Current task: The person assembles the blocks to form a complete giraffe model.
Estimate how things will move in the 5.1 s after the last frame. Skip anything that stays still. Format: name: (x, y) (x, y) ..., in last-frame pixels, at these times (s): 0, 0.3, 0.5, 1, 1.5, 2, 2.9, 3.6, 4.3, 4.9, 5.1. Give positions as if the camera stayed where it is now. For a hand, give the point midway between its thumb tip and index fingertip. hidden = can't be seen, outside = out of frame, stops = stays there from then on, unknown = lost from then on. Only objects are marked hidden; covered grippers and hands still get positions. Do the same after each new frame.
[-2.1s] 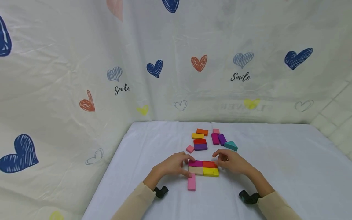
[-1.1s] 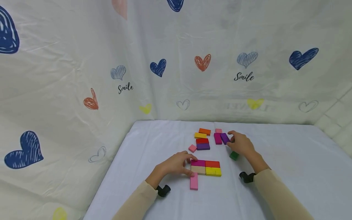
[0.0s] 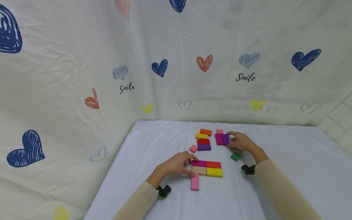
bright purple rectangular block: (226, 139) (227, 138) (227, 140) (229, 157) (232, 177) (229, 185) (224, 185) (222, 184) stops
right hand: (232, 141) (233, 140) (233, 142) (235, 159) (237, 178) (235, 188) (233, 185) (231, 186) (229, 186) (229, 184) (230, 174)

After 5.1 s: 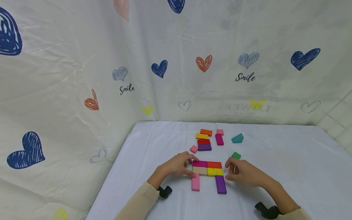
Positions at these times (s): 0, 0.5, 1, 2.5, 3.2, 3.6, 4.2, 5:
green square block: (236, 156) (236, 156) (235, 157) (232, 184) (227, 196) (227, 197) (226, 198) (224, 197)
right hand: (231, 174) (243, 155) (242, 159) (240, 187) (235, 198) (236, 200) stops

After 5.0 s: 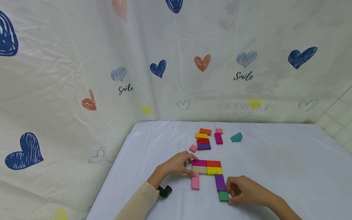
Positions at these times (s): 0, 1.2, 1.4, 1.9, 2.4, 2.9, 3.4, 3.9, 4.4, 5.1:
pink square block: (193, 148) (193, 148) (193, 148) (193, 148) (193, 148) (193, 148) (194, 148) (192, 148) (190, 148) (186, 152)
left hand: (202, 168) (202, 168) (202, 168) (202, 168) (201, 167) (195, 150) (198, 150) (195, 149) (194, 148) (189, 153)
right hand: (233, 198) (232, 194) (230, 179) (220, 170) stops

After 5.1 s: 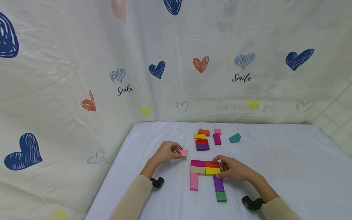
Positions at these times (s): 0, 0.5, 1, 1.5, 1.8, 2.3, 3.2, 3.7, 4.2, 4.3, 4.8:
pink square block: (184, 153) (182, 164) (183, 176) (189, 188) (190, 191) (190, 194) (191, 195) stops
left hand: (188, 154) (185, 164) (186, 179) (192, 190) (192, 193) (192, 196) (191, 196) (192, 196) stops

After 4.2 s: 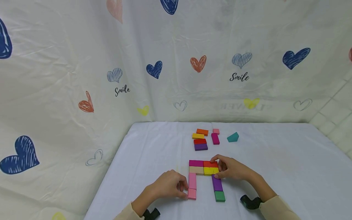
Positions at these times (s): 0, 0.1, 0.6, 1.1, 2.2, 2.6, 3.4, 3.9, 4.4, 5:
left hand: (192, 196) (192, 196) (194, 194) (196, 194) (200, 168) stops

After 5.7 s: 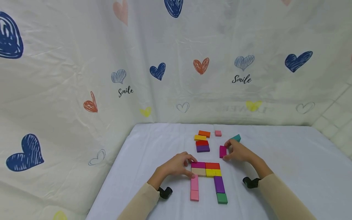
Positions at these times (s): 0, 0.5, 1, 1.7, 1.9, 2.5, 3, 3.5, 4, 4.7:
magenta rectangular block: (223, 152) (225, 160) (225, 163) (224, 166) stops
dark purple rectangular block: (203, 149) (203, 149) (203, 149) (203, 149) (203, 149) (203, 149) (203, 149) (203, 149) (203, 148) (220, 151)
right hand: (229, 153) (231, 161) (231, 165) (230, 168) (231, 169) (231, 169) (231, 167) (221, 152) (212, 150) (230, 156)

